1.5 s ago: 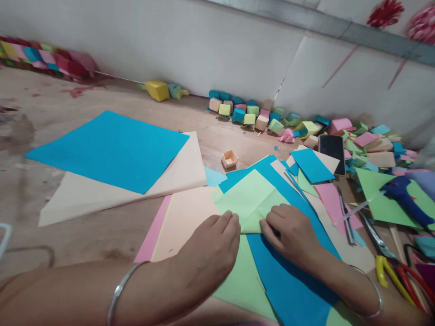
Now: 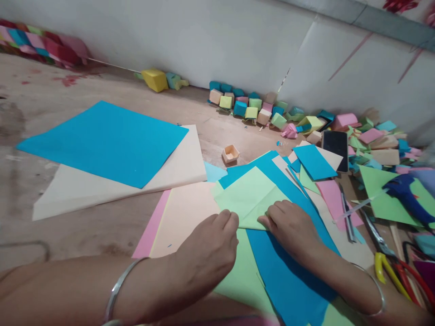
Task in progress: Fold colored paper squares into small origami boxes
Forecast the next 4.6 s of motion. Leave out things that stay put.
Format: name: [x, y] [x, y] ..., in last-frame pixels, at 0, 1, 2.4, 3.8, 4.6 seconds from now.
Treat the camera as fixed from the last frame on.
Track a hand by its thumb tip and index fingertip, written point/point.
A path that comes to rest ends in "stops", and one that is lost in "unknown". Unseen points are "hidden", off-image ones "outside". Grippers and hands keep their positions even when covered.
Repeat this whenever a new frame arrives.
left hand: [230, 239]/[232, 238] [244, 251]/[234, 254] [252, 266]/[258, 232] [245, 240]/[240, 236] [247, 234]/[244, 220]
right hand: [261, 216]/[272, 224] [262, 215]/[272, 222] [272, 232]/[288, 225] [281, 204]/[290, 210] [289, 208]/[275, 209]

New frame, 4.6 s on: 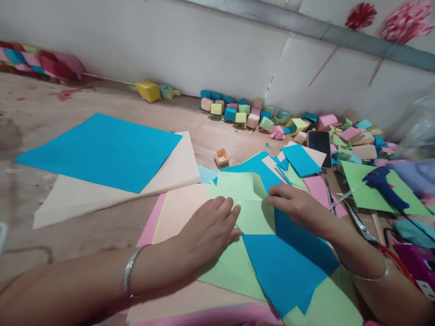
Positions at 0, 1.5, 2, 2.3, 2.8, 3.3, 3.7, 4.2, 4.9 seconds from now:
light green paper square: [246, 202] [244, 196] [244, 194] [244, 193] [244, 193] [246, 194] [247, 193] [247, 194] [250, 190]
left hand: [239, 230]/[236, 218] [232, 245]/[238, 245] [239, 236]/[244, 233] [240, 239]/[238, 241] [242, 240]/[243, 236] [244, 244]/[242, 239] [258, 255]/[255, 227] [247, 268]/[243, 236] [242, 246]/[247, 225]
right hand: [277, 203]/[265, 206] [251, 210]/[265, 210] [250, 209]/[264, 210] [250, 209]/[263, 210] [249, 210]/[263, 210] [266, 216]/[276, 208] [271, 215]/[280, 208] [265, 211]/[278, 207] [279, 182]/[272, 171]

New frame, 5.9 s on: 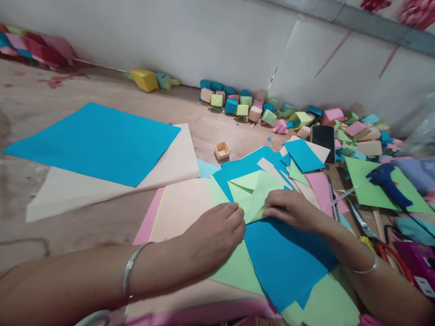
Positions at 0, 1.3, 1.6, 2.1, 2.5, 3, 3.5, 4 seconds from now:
left hand: [238, 234]/[238, 233] [245, 244]/[250, 223] [245, 245]/[252, 221] [245, 246]/[256, 222] [246, 246]/[256, 223] [241, 215]/[249, 209] [243, 218]/[249, 211] [243, 226]/[247, 213]
right hand: [262, 214]/[271, 216] [257, 200]/[270, 203] stops

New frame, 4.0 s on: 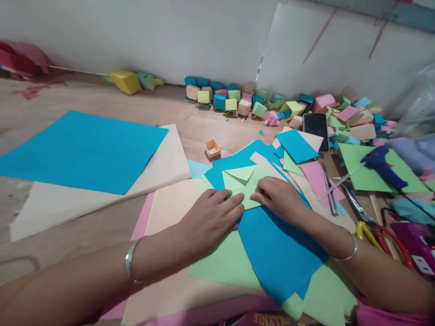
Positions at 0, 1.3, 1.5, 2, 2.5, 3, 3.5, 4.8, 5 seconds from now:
light green paper square: [245, 187] [247, 187] [246, 186] [247, 186] [252, 192] [245, 190] [244, 187] [239, 181] [239, 181]
left hand: [239, 224]/[242, 210] [246, 250]/[249, 209] [238, 240]/[242, 213] [238, 224]/[239, 219] [237, 217]/[228, 217] [232, 202]/[227, 203] [238, 217]/[234, 213] [234, 214]/[242, 207] [234, 213]/[241, 209]
right hand: [252, 194]/[261, 197] [269, 203]/[269, 195] [269, 202]/[269, 196] [270, 201]/[271, 196] [286, 185]/[266, 175] [266, 195]/[260, 201] [254, 199]/[255, 198] [252, 187]/[253, 190] [252, 187]/[253, 189]

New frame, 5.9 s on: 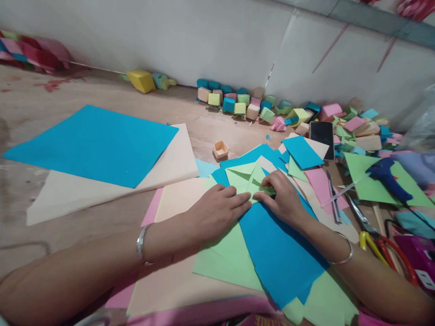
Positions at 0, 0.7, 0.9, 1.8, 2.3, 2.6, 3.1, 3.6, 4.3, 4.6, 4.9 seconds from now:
left hand: [239, 214]/[252, 205] [248, 225]/[253, 207] [255, 230]/[258, 203] [231, 217]/[248, 208] [236, 215]/[246, 210] [234, 213]/[246, 210] [240, 219]/[241, 211] [250, 236]/[260, 204] [248, 232]/[258, 205] [247, 231]/[257, 206] [244, 210]/[245, 205]
right hand: [257, 191]/[263, 189] [272, 191]/[276, 191] [272, 191]/[275, 191] [277, 195]/[273, 201] [276, 195]/[274, 201] [271, 197]/[273, 200] [271, 196]/[275, 196] [271, 196]/[269, 198] [274, 196]/[274, 197] [271, 195]/[266, 195] [271, 198]/[259, 193]

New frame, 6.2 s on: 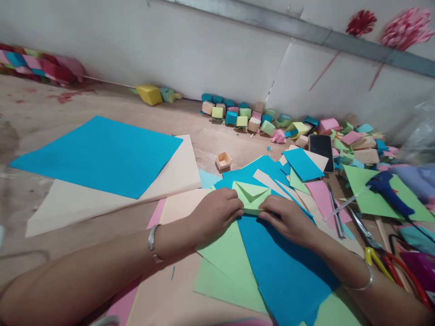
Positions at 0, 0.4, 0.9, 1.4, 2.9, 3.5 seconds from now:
light green paper square: [251, 198] [250, 198] [250, 199] [250, 198] [248, 200] [250, 211]
left hand: [244, 212]/[237, 214] [244, 209]/[238, 213] [243, 202]/[241, 201] [243, 204]/[244, 195] [241, 203]/[241, 187] [238, 205]/[235, 210]
right hand: [260, 214]/[262, 218] [262, 215]/[262, 216] [260, 205]/[257, 202] [263, 206]/[260, 208] [256, 201]/[256, 183] [259, 218]/[254, 207]

